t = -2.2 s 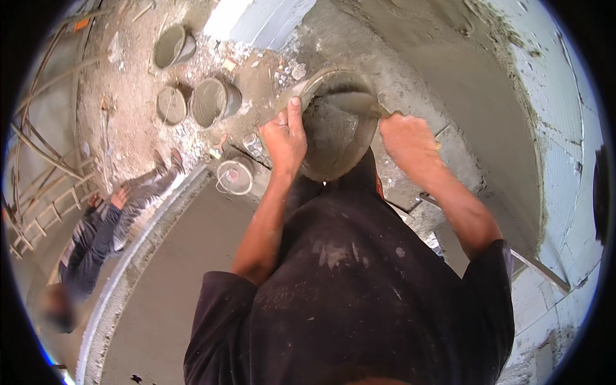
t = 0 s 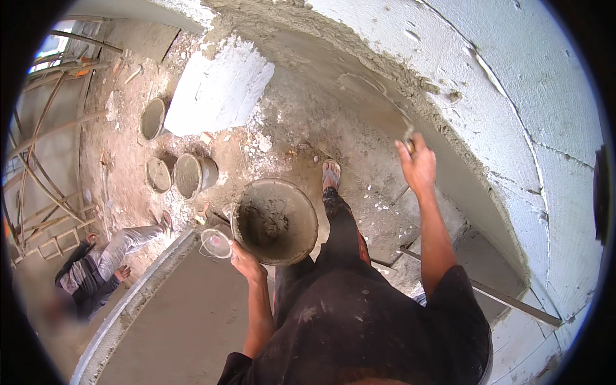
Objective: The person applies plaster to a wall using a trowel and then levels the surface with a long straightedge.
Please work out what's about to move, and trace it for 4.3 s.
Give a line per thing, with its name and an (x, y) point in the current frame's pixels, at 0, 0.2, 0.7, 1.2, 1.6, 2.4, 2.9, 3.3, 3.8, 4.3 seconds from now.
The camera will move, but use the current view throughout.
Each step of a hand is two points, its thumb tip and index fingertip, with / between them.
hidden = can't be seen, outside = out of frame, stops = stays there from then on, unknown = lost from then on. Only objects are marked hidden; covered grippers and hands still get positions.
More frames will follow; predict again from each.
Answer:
grey mortar bucket: (274, 221) (270, 225) (265, 247) (262, 267) (237, 305) (220, 329) (220, 319) (233, 308) (236, 298) (229, 270)
wooden-handled trowel: (397, 121) (402, 117) (385, 115) (328, 236) (259, 263) (254, 287) (251, 299) (286, 294) (264, 290) (278, 199)
left hand: (231, 242)/(243, 238) (230, 248)/(247, 249) (229, 274)/(242, 266) (237, 271)/(247, 271) (214, 304)/(226, 297) (201, 328)/(202, 321) (203, 328)/(209, 317) (212, 314)/(225, 308) (213, 308)/(228, 305) (207, 298)/(218, 289)
right hand: (400, 143)/(410, 140) (400, 151)/(407, 150) (384, 132)/(393, 136) (334, 248)/(341, 234) (276, 274)/(284, 262) (264, 297)/(263, 291) (272, 308)/(269, 295) (286, 300)/(289, 285) (281, 298)/(285, 287) (288, 203)/(297, 199)

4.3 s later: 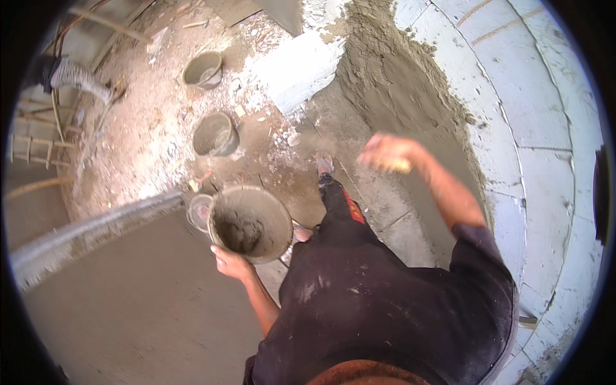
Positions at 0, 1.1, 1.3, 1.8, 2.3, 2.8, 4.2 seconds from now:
grey mortar bucket: (250, 223) (248, 141) (247, 134) (274, 144) (280, 155) (281, 162) (202, 129)
wooden-handled trowel: (351, 156) (377, 78) (383, 73) (414, 115) (400, 114) (392, 109) (230, 151)
left hand: (214, 247)/(224, 244) (205, 139)/(217, 148) (204, 134)/(217, 146) (228, 140)/(238, 152) (236, 149)/(243, 161) (237, 158)/(243, 168) (160, 145)/(172, 150)
right hand: (363, 158)/(364, 162) (374, 89)/(382, 95) (380, 83)/(387, 93) (404, 130)/(412, 137) (394, 124)/(398, 133) (387, 120)/(391, 132) (251, 171)/(258, 160)

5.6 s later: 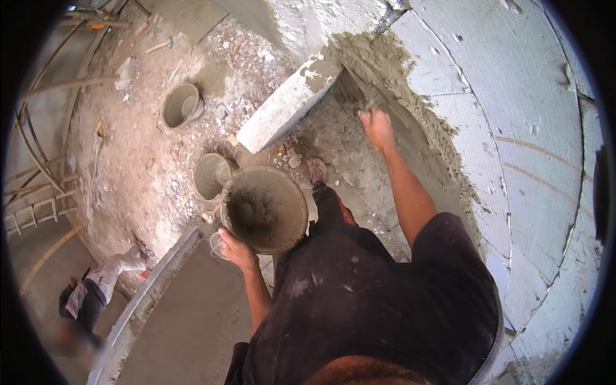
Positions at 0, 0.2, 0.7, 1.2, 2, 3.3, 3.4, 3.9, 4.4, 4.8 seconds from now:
grey mortar bucket: (265, 210) (258, 219) (258, 204) (280, 205) (270, 249) (255, 315) (251, 312) (245, 308) (244, 246) (243, 259)
wooden-handled trowel: (361, 89) (361, 93) (415, 134) (381, 124) (437, 218) (272, 287) (273, 278) (267, 290) (267, 267) (352, 168)
left hand: (220, 232)/(231, 228) (216, 236)/(228, 234) (214, 220)/(226, 220) (233, 212)/(246, 225) (235, 261)/(243, 258) (222, 331)/(231, 321) (222, 325)/(231, 317) (220, 319)/(235, 315) (210, 275)/(215, 265) (214, 284)/(224, 279)
right hand: (360, 116)/(369, 118) (360, 108)/(369, 114) (409, 155)/(408, 162) (383, 143)/(389, 139) (423, 239)/(427, 237) (303, 300)/(302, 282) (308, 286)/(313, 273) (292, 300)/(296, 287) (304, 275)/(311, 267) (367, 167)/(377, 165)

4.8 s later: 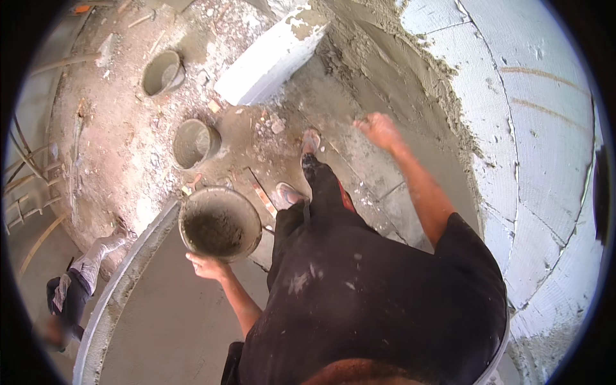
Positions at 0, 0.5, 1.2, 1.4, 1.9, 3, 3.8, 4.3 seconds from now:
grey mortar bucket: (220, 224) (251, 190) (225, 186) (237, 182) (257, 177) (281, 283) (283, 235) (251, 245)
wooden-handled trowel: (343, 122) (371, 83) (388, 60) (377, 81) (407, 88) (303, 246) (302, 245) (306, 214)
left hand: (188, 253)/(200, 247) (207, 222)/(223, 218) (187, 212)/(198, 208) (196, 205)/(207, 203) (213, 199)/(220, 195) (245, 305)/(249, 292) (237, 267)/(252, 261) (226, 279)/(236, 270)
right hand: (360, 120)/(370, 121) (368, 101)/(377, 99) (384, 86)/(396, 82) (383, 112)/(393, 107) (405, 114)/(412, 117) (319, 268)/(332, 251) (332, 260)/(330, 243) (342, 207)/(345, 206)

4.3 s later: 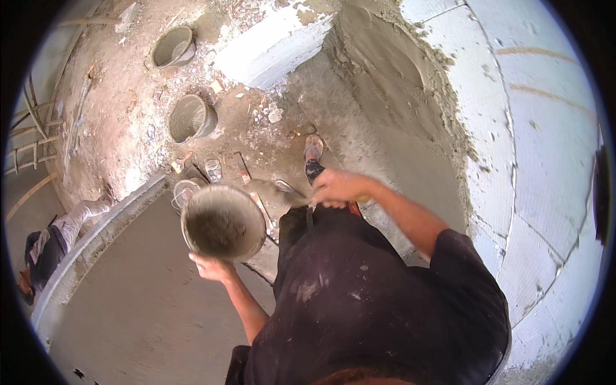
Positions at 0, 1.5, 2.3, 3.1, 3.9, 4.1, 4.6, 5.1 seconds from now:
grey mortar bucket: (223, 223) (234, 182) (171, 220) (142, 221) (155, 191) (162, 184) (162, 206) (158, 237)
wooden-handled trowel: (281, 195) (393, 167) (201, 223) (200, 161) (231, 166) (229, 139) (266, 166) (215, 213)
left hand: (191, 253)/(204, 248) (191, 186)/(200, 186) (127, 208)/(139, 205) (130, 227)/(149, 230) (157, 200)/(172, 210) (162, 196)/(177, 207) (182, 213)/(193, 225) (151, 251)/(169, 249)
right hand: (320, 193)/(324, 193) (380, 185)/(386, 183) (232, 236)/(235, 231) (221, 188)/(228, 171) (242, 171)/(250, 159) (246, 161)/(255, 146) (268, 176)/(274, 164) (246, 232)/(258, 227)

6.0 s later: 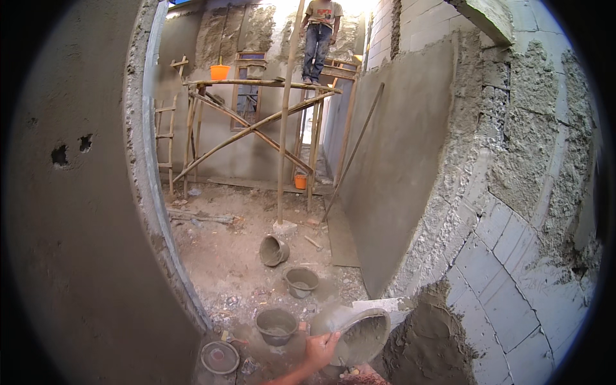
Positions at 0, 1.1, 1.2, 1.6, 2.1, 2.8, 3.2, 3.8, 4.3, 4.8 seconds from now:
grey mortar bucket: (353, 335) (353, 371) (342, 371) (320, 360) (305, 371) (312, 379) outside (331, 380) (364, 341) (352, 325)
wooden-handled trowel: (348, 366) outside outside (338, 377) (336, 372) (387, 363) (389, 350) (405, 372) (360, 363) (338, 348)
left hand: (337, 333)/(331, 342) (330, 357)/(325, 368) (316, 356)/(312, 366) (295, 347)/(293, 361) (279, 357)/(275, 366) (293, 366)/(291, 378) (298, 374)/(297, 384) (314, 367)/(311, 378) (349, 326)/(342, 338) (331, 302)/(325, 316)
right hand: (343, 374)/(343, 372) outside outside outside outside/(361, 384) (382, 376)/(386, 378) (384, 360)/(387, 363) (399, 374)/(401, 378) (372, 370)/(372, 370) (349, 364)/(350, 361)

